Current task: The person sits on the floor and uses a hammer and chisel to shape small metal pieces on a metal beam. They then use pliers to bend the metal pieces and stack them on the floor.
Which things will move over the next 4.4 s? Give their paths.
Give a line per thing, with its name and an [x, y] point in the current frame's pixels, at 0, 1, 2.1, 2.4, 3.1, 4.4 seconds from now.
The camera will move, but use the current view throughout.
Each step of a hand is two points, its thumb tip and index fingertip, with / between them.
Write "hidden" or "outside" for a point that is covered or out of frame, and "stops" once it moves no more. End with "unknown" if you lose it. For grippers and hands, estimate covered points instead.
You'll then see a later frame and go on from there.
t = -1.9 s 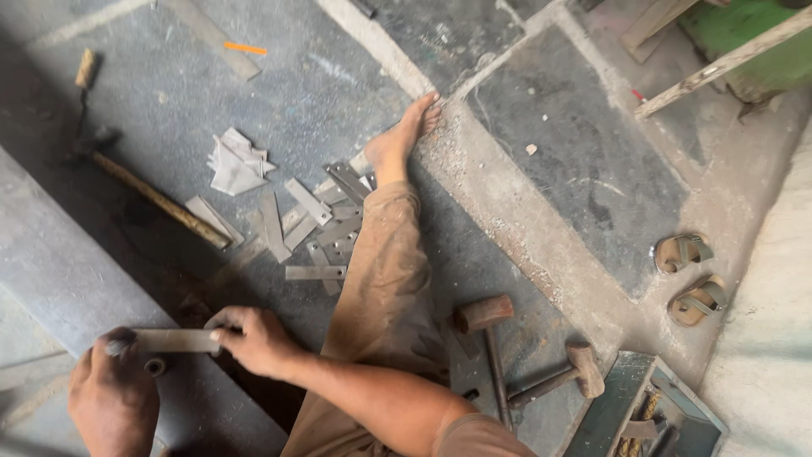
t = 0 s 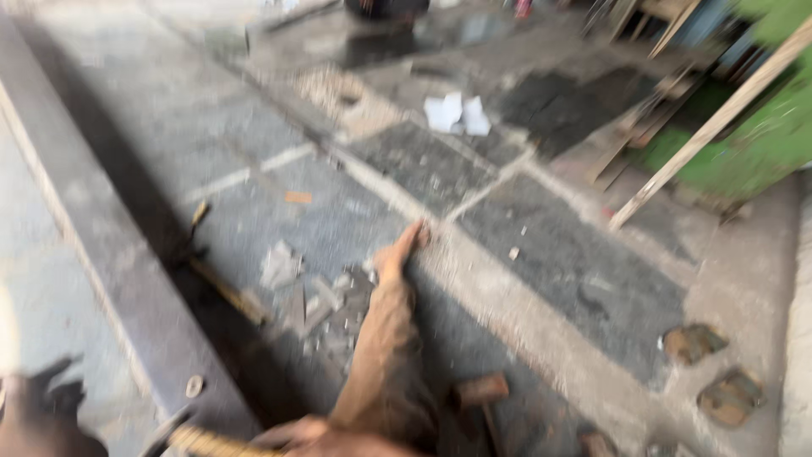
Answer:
steel punch: hidden [162, 312] [161, 338] [147, 375] [173, 382] [173, 381]
ball-peen hammer with patterned handle: [222, 444] outside stops
flat metal strip: [286, 307] [286, 307] [254, 345] [237, 377] stops
left hand: [48, 366]/[57, 358] [178, 305]/[178, 308] [174, 335]/[164, 338] [164, 366]/[155, 369] [182, 377]/[173, 384] [188, 382]/[180, 384]
right hand: outside [292, 315]/[311, 317] [272, 348]/[266, 336] [248, 383]/[243, 359] [262, 377]/[253, 353] [255, 381]/[247, 358]

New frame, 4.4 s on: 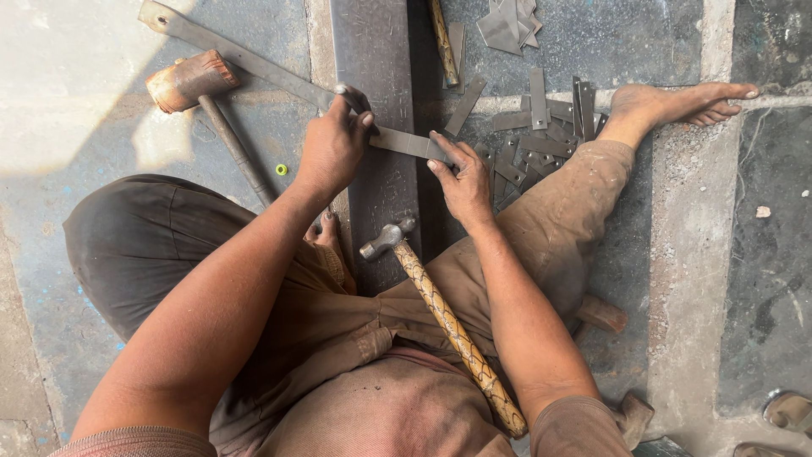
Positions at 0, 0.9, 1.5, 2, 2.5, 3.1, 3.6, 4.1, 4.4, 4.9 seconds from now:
steel punch: [354, 104] [354, 106] [354, 101] [375, 107] [387, 113] [379, 117] [389, 114] [383, 97] [389, 65] [384, 100]
ball-peen hammer with patterned handle: [444, 320] [444, 320] [444, 320] [530, 245] [763, 255] outside [460, 154] [450, 222] [410, 250] [422, 297]
flat metal strip: [411, 145] [408, 146] [412, 146] [415, 144] [418, 144] [417, 149] [421, 142] [431, 118] [446, 67] [412, 124]
left hand: [368, 117]/[357, 111] [366, 116]/[360, 109] [367, 117]/[361, 108] [380, 119]/[372, 111] [378, 128]/[380, 115] [383, 125]/[381, 117] [372, 132]/[391, 95] [386, 117]/[382, 96] [385, 78]/[384, 65] [379, 142]/[378, 85]
right hand: [425, 160]/[430, 129] [422, 162]/[429, 129] [418, 249]/[444, 227] [513, 281]/[529, 252] outside [745, 266]/[776, 264] [473, 196]/[491, 142] [446, 256]/[458, 212] [413, 282]/[418, 247] [428, 293]/[456, 279]

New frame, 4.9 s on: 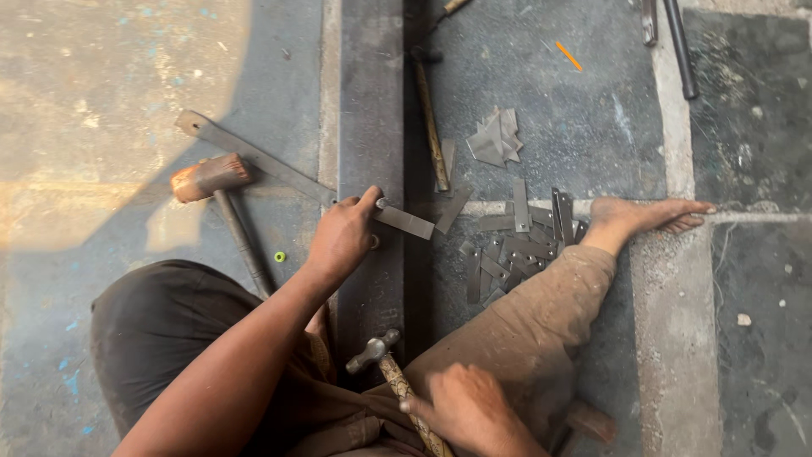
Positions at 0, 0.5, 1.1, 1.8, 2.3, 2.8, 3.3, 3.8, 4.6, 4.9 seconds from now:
steel punch: [379, 204] [390, 199] [356, 176] [354, 186] [347, 169] [342, 204] [354, 206] [354, 207] [371, 209] [363, 202]
ball-peen hammer with patterned handle: [403, 396] [425, 429] [425, 429] [425, 429] [425, 429] [425, 429] [425, 429] [425, 429] [432, 424] [475, 389]
flat metal strip: [405, 222] [402, 231] [525, 198] stops
flat metal strip: [452, 211] [452, 211] [452, 211] [453, 208] [465, 218] [405, 240] stops
left hand: [372, 240]/[375, 192] [381, 210]/[382, 189] [370, 172]/[367, 174] [366, 186]/[364, 188] [363, 176]/[353, 166] [355, 211]/[348, 198] [363, 217]/[358, 207] [367, 219]/[361, 211] [370, 226]/[369, 215] [369, 219]/[367, 207]
right hand: [410, 392]/[439, 377] [406, 235]/[408, 235] [469, 239]/[465, 245] [436, 227]/[457, 228] [482, 236]/[481, 224] [414, 251]/[423, 225] [413, 253]/[422, 227] [411, 254]/[420, 229] [406, 425]/[424, 396] [456, 391]/[468, 354]

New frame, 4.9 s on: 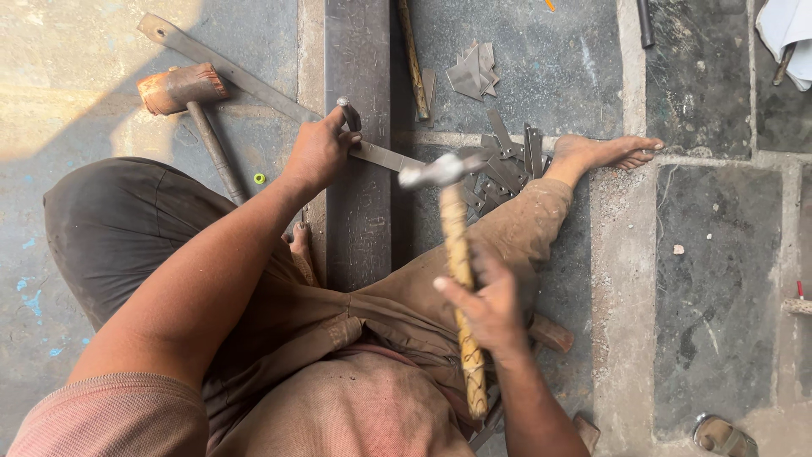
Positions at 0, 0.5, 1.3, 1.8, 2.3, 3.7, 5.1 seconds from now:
steel punch: [349, 116] [365, 129] [370, 133] [363, 124] [368, 114] [364, 96] [353, 71]
ball-peen hammer with patterned handle: [461, 279] [737, 214] [689, 224] [407, 307] [399, 317] stops
flat metal strip: [387, 159] [393, 162] [394, 162] [397, 154] [387, 151] [485, 155] [485, 155]
left hand: [355, 134]/[353, 122] [359, 142]/[363, 130] [353, 145]/[366, 126] [362, 137]/[360, 129] [356, 123]/[362, 107] [377, 106]/[366, 99] [368, 80]/[358, 75]
right hand: [443, 282]/[453, 251] outside [588, 194]/[620, 188] [386, 303]/[398, 260] [396, 231]/[421, 219] [419, 121]/[438, 106] [449, 149]/[453, 153]

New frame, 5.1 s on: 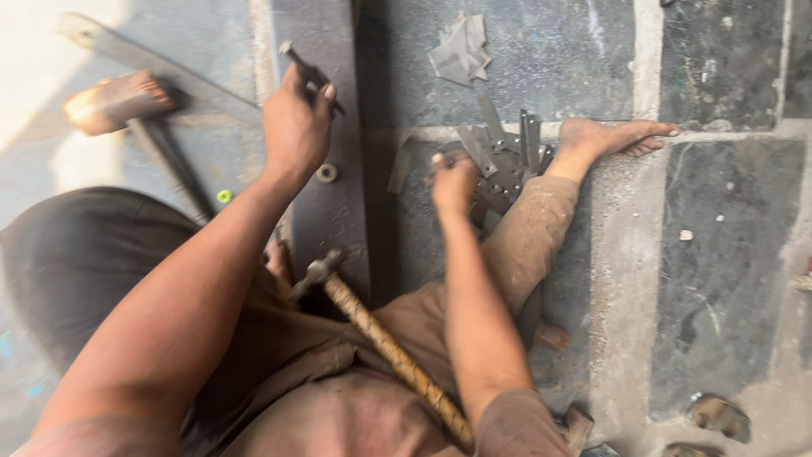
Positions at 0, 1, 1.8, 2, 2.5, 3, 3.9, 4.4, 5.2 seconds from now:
steel punch: [312, 76] [296, 133] [296, 133] [298, 134] [316, 140] [308, 135] [336, 145] [336, 147] [325, 132]
ball-peen hammer with patterned handle: [387, 349] [387, 349] [387, 349] [387, 349] [387, 349] [387, 349] [711, 323] [618, 273] [383, 342]
flat metal strip: hidden [366, 169] [364, 167] [365, 168] [364, 168] [363, 167] [369, 169] [370, 170] [374, 152]
left hand: [330, 87]/[319, 81] [310, 140]/[302, 127] [309, 145]/[301, 136] [311, 146]/[304, 135] [321, 156]/[318, 146] [319, 153]/[315, 140] [325, 159]/[330, 151] [324, 158]/[329, 154] [328, 145]/[327, 139]
right hand: [433, 150]/[438, 153] [378, 187]/[383, 160] [379, 188]/[385, 161] [377, 188]/[383, 160] [376, 188]/[382, 160] [376, 193]/[404, 160] outside/[782, 422] [559, 338]/[554, 260] [362, 329]/[362, 300]

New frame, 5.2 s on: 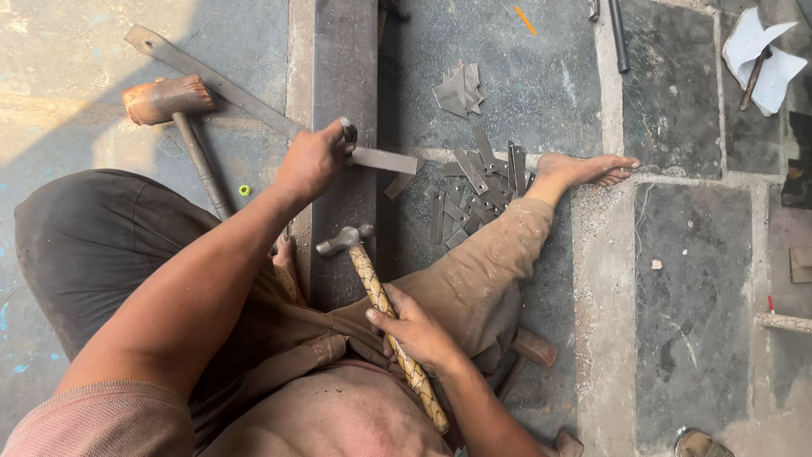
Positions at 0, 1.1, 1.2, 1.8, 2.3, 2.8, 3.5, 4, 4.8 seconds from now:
steel punch: [348, 132] [339, 134] [339, 125] [327, 105] [333, 104] [312, 101] [317, 123] [317, 124] [328, 132]
flat metal strip: [384, 160] [355, 171] [361, 167] [477, 157] stops
flat metal strip: [402, 180] [402, 180] [402, 180] [402, 180] [405, 187] [409, 165] [381, 166] [369, 178] [363, 173]
left hand: [349, 143]/[349, 138] [335, 141]/[346, 127] [345, 134]/[352, 123] [341, 113]/[337, 109] [343, 113]/[339, 107] [333, 118]/[322, 104] [329, 134]/[320, 119] [330, 136]/[323, 125] [340, 148]/[332, 141]
right hand: [367, 309]/[366, 290] [373, 178]/[369, 181] [377, 178]/[375, 181] [399, 187]/[410, 176] [401, 199]/[420, 188] [404, 170]/[411, 160] [383, 191]/[389, 165] [375, 194]/[379, 170] [369, 192]/[373, 168]

